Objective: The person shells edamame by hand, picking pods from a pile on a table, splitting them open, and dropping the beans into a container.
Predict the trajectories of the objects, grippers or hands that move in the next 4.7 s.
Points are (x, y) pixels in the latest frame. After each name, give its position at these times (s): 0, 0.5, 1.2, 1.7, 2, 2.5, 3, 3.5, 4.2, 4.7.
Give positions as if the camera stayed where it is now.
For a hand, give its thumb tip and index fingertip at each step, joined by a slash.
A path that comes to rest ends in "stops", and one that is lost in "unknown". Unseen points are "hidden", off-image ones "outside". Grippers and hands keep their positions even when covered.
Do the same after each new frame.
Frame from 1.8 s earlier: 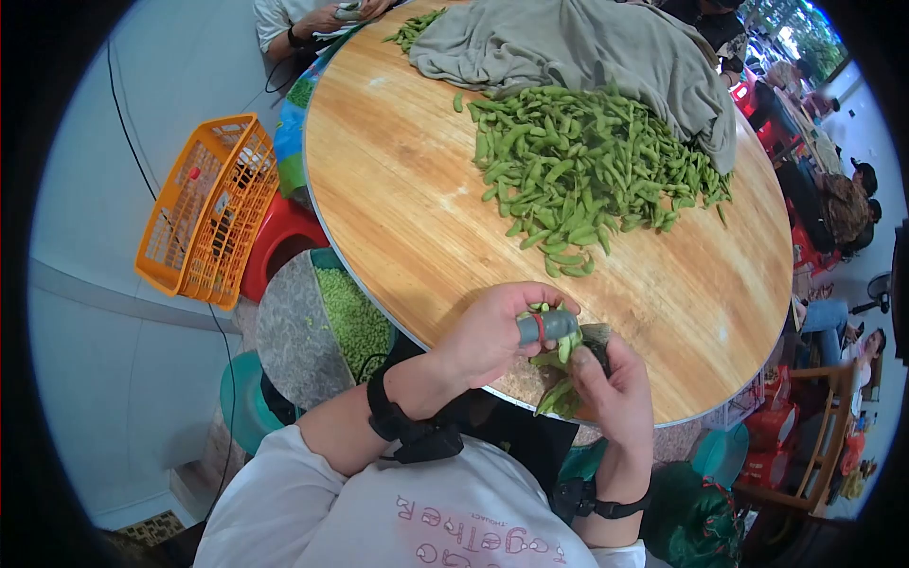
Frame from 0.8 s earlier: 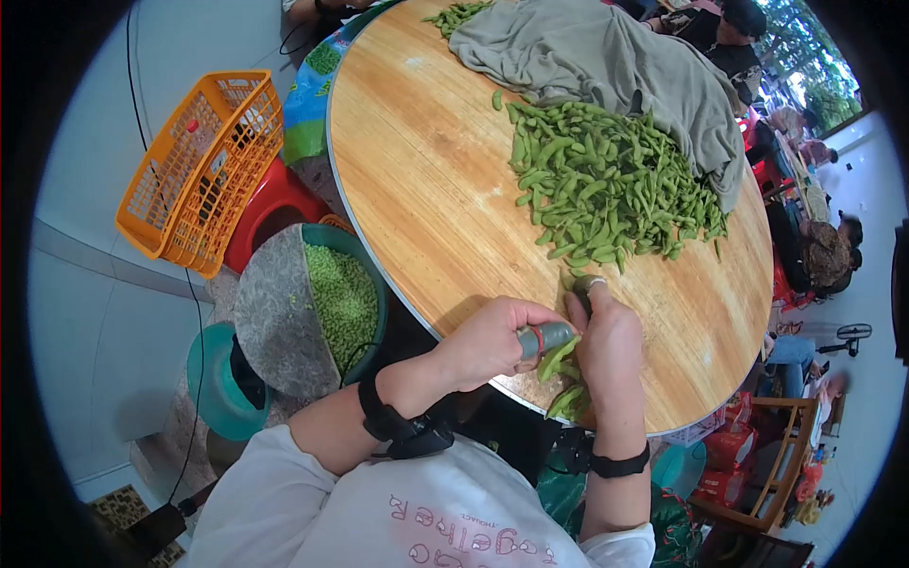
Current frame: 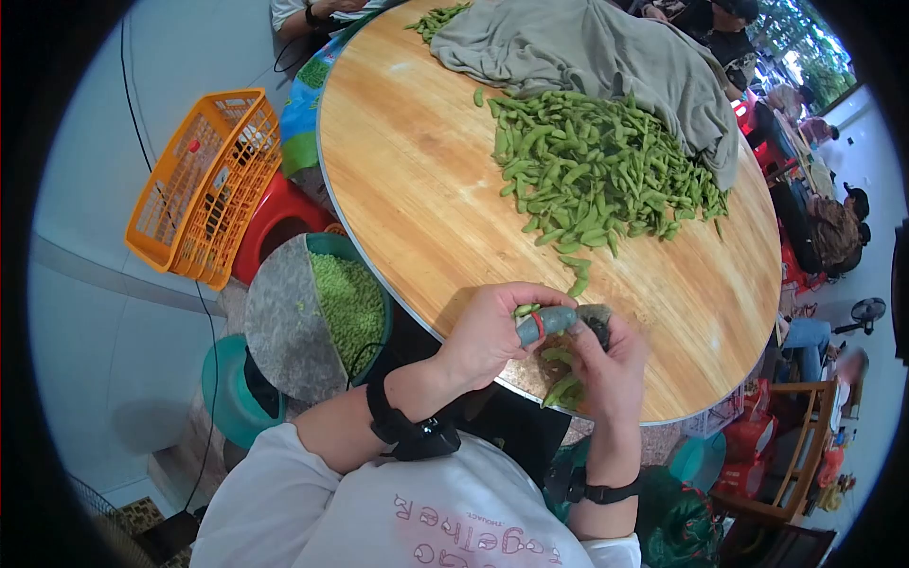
green edamame pod: (578, 285) (578, 285) (578, 285) (578, 285) (575, 279) (585, 318) (585, 323) hidden hidden hidden
handful of shelled beans: (525, 310) (530, 322) (545, 320) (540, 308) (531, 317) (549, 318) (541, 324) (558, 318) (563, 326) hidden
left hand: (551, 334)/(568, 305) (563, 332)/(569, 326) (573, 333)/(573, 327) (571, 323)/(578, 307) (557, 336)/(567, 320) (575, 341)/(589, 316) (571, 333)/(580, 321) (590, 338)/(592, 322) (576, 334)/(600, 281) (583, 337)/(615, 320)
right hand: (573, 322)/(570, 324) (579, 344)/(566, 355) (586, 349)/(575, 358) (588, 322)/(576, 339) (577, 291)/(598, 303) (584, 339)/(594, 328) (590, 346)/(578, 369) (589, 340)/(582, 350) (600, 322)/(594, 327) (616, 316)/(618, 327)

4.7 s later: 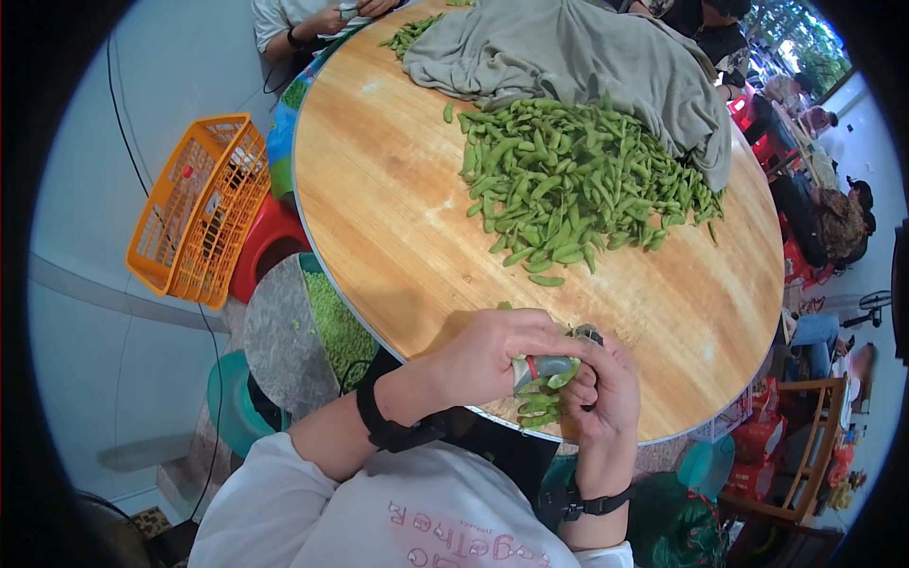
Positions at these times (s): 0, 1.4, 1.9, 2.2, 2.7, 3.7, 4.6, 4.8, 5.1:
green edamame pod: (547, 280) (547, 280) (554, 285) (517, 355) (530, 355) hidden hidden hidden hidden
left hand: (546, 364)/(578, 346) (285, 267)/(293, 260) (261, 265)/(268, 254) (495, 367)/(517, 330) (537, 372)/(537, 362) (521, 353)/(529, 339) (537, 358)/(535, 287) (523, 369)/(538, 347) (515, 367)/(523, 357)
right hand: (583, 341)/(585, 352) (516, 350)/(539, 342) (548, 306)/(565, 304) (533, 363)/(527, 364) (555, 388)/(542, 412) (544, 369)/(532, 378) (539, 368)/(537, 369) (539, 375)/(538, 381) (515, 395)/(529, 405)

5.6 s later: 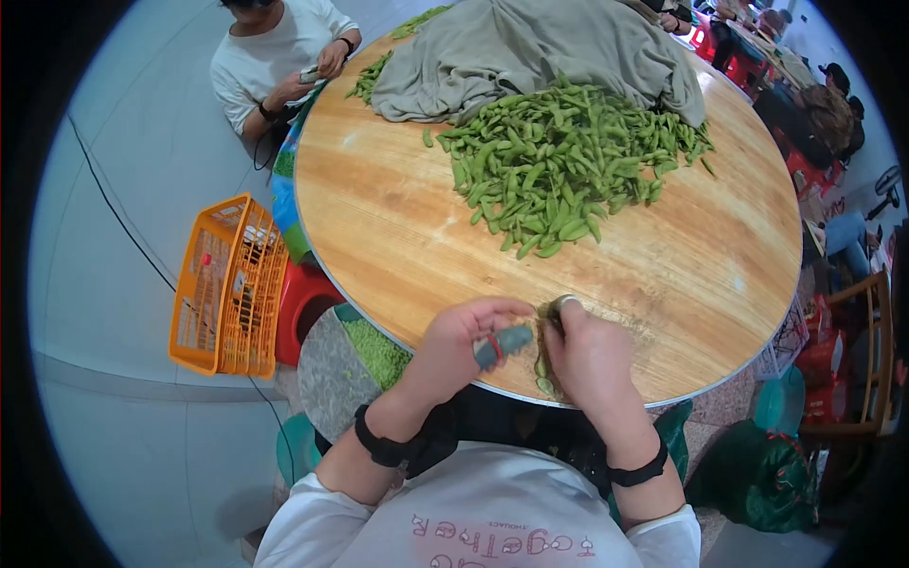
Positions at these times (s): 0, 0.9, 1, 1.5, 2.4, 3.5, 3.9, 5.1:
green edamame pod: (545, 311) (574, 381) (571, 343) hidden hidden hidden hidden hidden
green edamame pod: hidden hidden hidden hidden (589, 344) (572, 328) hidden hidden
green edamame pod: hidden hidden hidden hidden (538, 278) (538, 278) (538, 278) (550, 339)
left hand: (513, 342)/(530, 314) (558, 360)/(565, 358) (569, 348)/(570, 340) (515, 305)/(525, 300) (562, 340)/(574, 322) (575, 353)/(579, 322) (545, 343)/(572, 314) (538, 335)/(543, 316)
right hand: (548, 328)/(567, 324) (583, 367)/(575, 384) (577, 357)/(572, 365) (581, 229)/(589, 216) (600, 326)/(595, 346) (588, 342)/(586, 364) (569, 320)/(568, 327) (571, 340)/(560, 369)

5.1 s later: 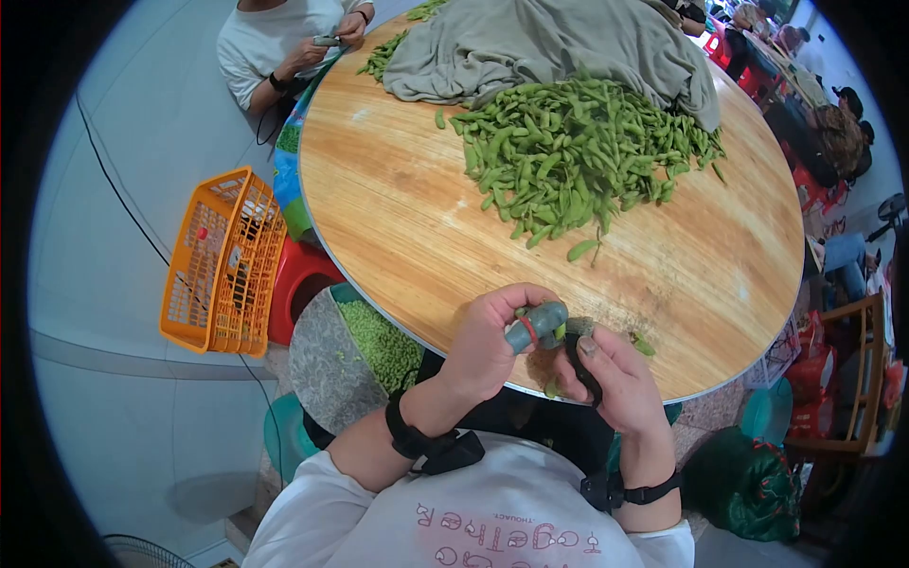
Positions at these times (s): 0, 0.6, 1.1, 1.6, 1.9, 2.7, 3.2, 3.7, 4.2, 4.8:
green edamame pod: (560, 332) (572, 347) hidden hidden hidden hidden hidden hidden hidden hidden
green edamame pod: (581, 250) (581, 250) (581, 250) (590, 282) (582, 338) (577, 326) hidden hidden hidden hidden
green edamame pod: hidden hidden hidden hidden hidden hidden hidden (582, 304) (572, 307) (586, 336)
left hand: (549, 327)/(554, 308) (567, 331)/(572, 321) (529, 301)/(538, 292) (556, 327)/(569, 294) (574, 326)/(581, 308) (584, 350)/(591, 336) (534, 303)/(545, 285) (550, 360)/(571, 346) (546, 314)/(557, 287) (581, 322)/(587, 316)
right hand: (584, 334)/(570, 363) (579, 347)/(572, 362) (590, 282)/(604, 304) (600, 302)/(606, 298) (605, 345)/(592, 378) (596, 347)/(592, 358) (619, 194)/(635, 191) (590, 351)/(591, 347) (588, 319)/(600, 309) (616, 339)/(601, 366)

